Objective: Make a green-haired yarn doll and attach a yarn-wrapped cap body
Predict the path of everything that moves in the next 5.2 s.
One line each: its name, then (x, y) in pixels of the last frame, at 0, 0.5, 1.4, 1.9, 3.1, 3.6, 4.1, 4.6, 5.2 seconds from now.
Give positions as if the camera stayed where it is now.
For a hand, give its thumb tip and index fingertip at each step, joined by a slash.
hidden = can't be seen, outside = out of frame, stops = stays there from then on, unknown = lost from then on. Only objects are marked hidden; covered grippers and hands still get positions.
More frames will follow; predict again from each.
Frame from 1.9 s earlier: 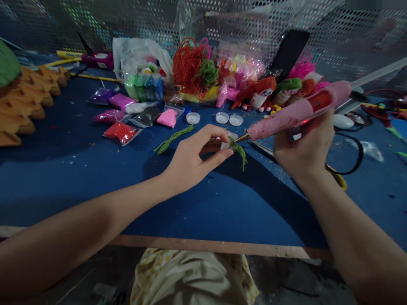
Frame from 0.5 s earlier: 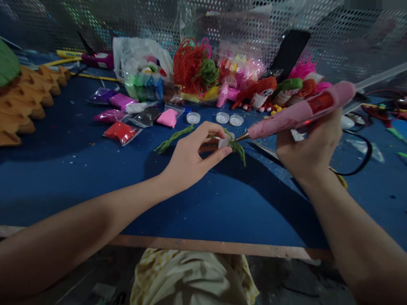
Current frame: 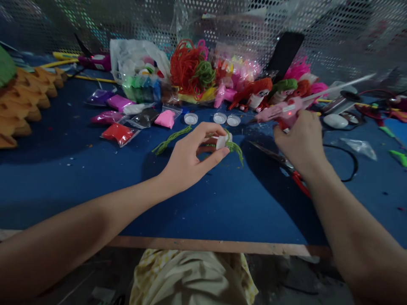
pink hot glue gun: (285, 110) (276, 128) stops
white bottle cap with green yarn tassel: (223, 141) (226, 148) (227, 150) (226, 148) (228, 152) (229, 153) (227, 156) (238, 144) (237, 147)
left hand: (228, 153)/(224, 138) (229, 159)/(234, 144) (231, 160)/(236, 149) (231, 157)/(234, 146) (229, 164)/(226, 129) (229, 162)/(223, 130) (221, 160)/(230, 127) (236, 162)/(227, 137) (227, 149)/(234, 146)
right hand: (272, 130)/(284, 118) (249, 141)/(234, 130) (241, 147)/(234, 148) (241, 150)/(235, 148) (237, 158)/(230, 153) (235, 159)/(230, 153) (228, 172)/(223, 148) (231, 159)/(233, 133) (230, 162)/(232, 136)

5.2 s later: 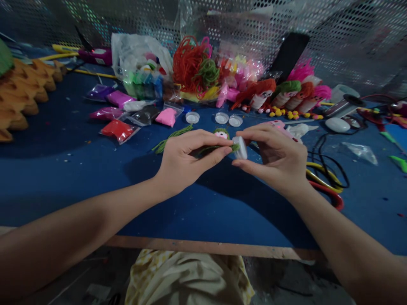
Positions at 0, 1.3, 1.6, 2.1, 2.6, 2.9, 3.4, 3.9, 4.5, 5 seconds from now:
white bottle cap with green yarn tassel: (240, 148) (238, 146) (236, 151) (237, 149) (241, 144) (248, 138) (257, 129) (265, 128) (243, 149) (242, 152)
left hand: (230, 150)/(237, 147) (231, 148)/(229, 143) (233, 151)/(228, 149) (232, 151)/(234, 143) (231, 147)/(230, 139) (228, 142)/(228, 137) (233, 144)/(231, 151) (242, 166)/(225, 160) (242, 161)/(232, 159) (239, 149)/(234, 159)
right hand: (231, 163)/(236, 137) (230, 157)/(233, 138) (228, 161)/(231, 141) (229, 159)/(233, 141) (233, 155)/(237, 135) (239, 147)/(241, 128) (250, 138)/(248, 118) (262, 139)/(257, 114) (235, 164)/(233, 137) (233, 167)/(232, 139)

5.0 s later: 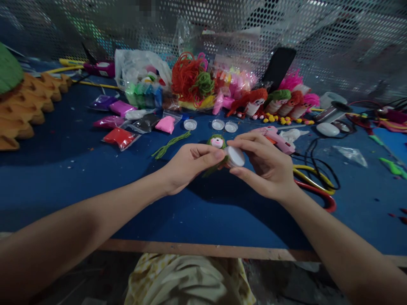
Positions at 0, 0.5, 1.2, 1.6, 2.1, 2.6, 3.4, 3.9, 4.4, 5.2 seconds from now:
white bottle cap with green yarn tassel: (235, 157) (234, 155) (232, 155) (232, 156) (221, 184) stops
loose green yarn bundle: (171, 144) (171, 144) (171, 144) (171, 144) (184, 134) (186, 131) (224, 151) (223, 151) (221, 153) (188, 155)
left hand: (232, 155)/(229, 164) (231, 157)/(222, 151) (230, 157)/(221, 152) (232, 153)/(224, 144) (184, 115)/(192, 119) (185, 132)/(186, 135) (225, 157)/(217, 142) (224, 159)/(217, 140) (220, 152)/(212, 137) (210, 145)/(220, 132)
right hand: (228, 171)/(226, 145) (227, 168)/(227, 145) (226, 167)/(225, 147) (227, 168)/(224, 148) (221, 196)/(208, 181) (245, 144)/(233, 155) (227, 155)/(227, 156) (224, 157)/(224, 156) (231, 149)/(232, 147) (237, 148)/(243, 145)

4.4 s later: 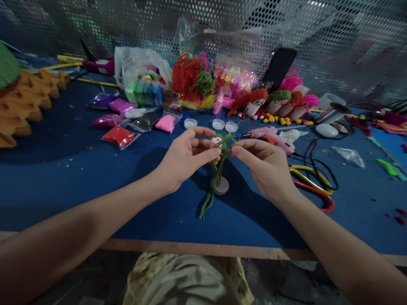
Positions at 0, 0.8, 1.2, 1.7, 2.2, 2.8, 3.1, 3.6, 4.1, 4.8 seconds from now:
loose green yarn bundle: (222, 152) (188, 154) (173, 138) stops
few green yarn strands: hidden (235, 147) (228, 155) (228, 150) (230, 151) (229, 152) (229, 154) (228, 164) (228, 157) (228, 160)
left hand: (221, 152)/(213, 137) (211, 144)/(221, 132) (229, 164)/(231, 160) (232, 155)/(225, 152) (234, 157)/(229, 149) (233, 161)/(224, 152) (233, 163)/(224, 152) (236, 171)/(229, 151) (221, 155)/(227, 156) (222, 142)/(220, 155)
right hand: (231, 149)/(233, 147) (238, 148)/(243, 145) (232, 153)/(234, 151) (230, 153)/(232, 146) (228, 157)/(226, 157) (229, 158)/(230, 155) (230, 157)/(230, 155) (230, 166)/(229, 167) (230, 155)/(230, 160) (234, 151)/(234, 154)

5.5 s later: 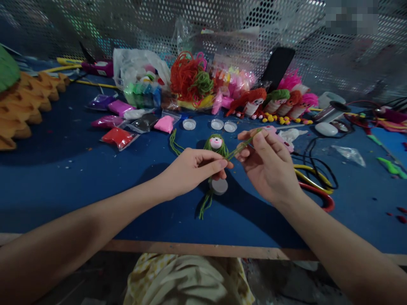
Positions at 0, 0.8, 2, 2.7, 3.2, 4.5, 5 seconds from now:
few green yarn strands: (234, 152) (225, 163) (217, 151) (219, 143) (227, 158) (226, 170) (228, 156)
left hand: (229, 162)/(230, 171) (230, 152)/(220, 168) (205, 138)/(209, 133) (200, 128)/(195, 121) (231, 161)/(224, 151) (234, 170)/(217, 150) (230, 166)/(223, 146)
right hand: (254, 132)/(251, 137) (226, 161)/(222, 161) (229, 155)/(228, 160) (238, 147)/(237, 152) (230, 151)/(230, 155) (223, 168)/(224, 168) (234, 150)/(234, 154)

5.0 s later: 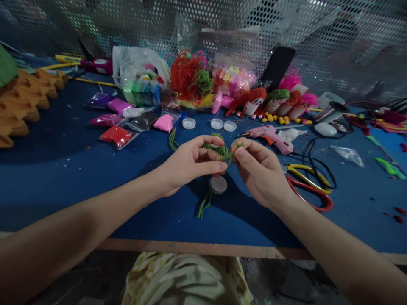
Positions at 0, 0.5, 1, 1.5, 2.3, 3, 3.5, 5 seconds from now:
pink hot glue gun: (271, 136) (271, 136) (271, 136) (271, 136) (271, 136) (271, 136) (271, 136) (294, 106)
white bottle cap with green yarn tassel: (218, 184) (218, 184) (218, 184) (218, 184) (218, 184) (218, 184) (229, 154) (206, 153)
few green yarn strands: (228, 156) (229, 146) (226, 145) (222, 151) (216, 163) (220, 152) (210, 162) (200, 167)
left hand: (230, 166)/(223, 146) (221, 146)/(208, 132) (228, 152)/(228, 152) (221, 139)/(221, 149) (232, 159)/(218, 148) (218, 152)/(220, 149) (217, 151)/(221, 155) (204, 148)/(205, 157)
right hand: (234, 150)/(234, 154) (243, 144)/(242, 146) (233, 154)/(232, 151) (229, 160)/(228, 158) (227, 162)/(222, 156) (222, 200)/(217, 177) (225, 165)/(231, 149) (281, 123)/(296, 108)

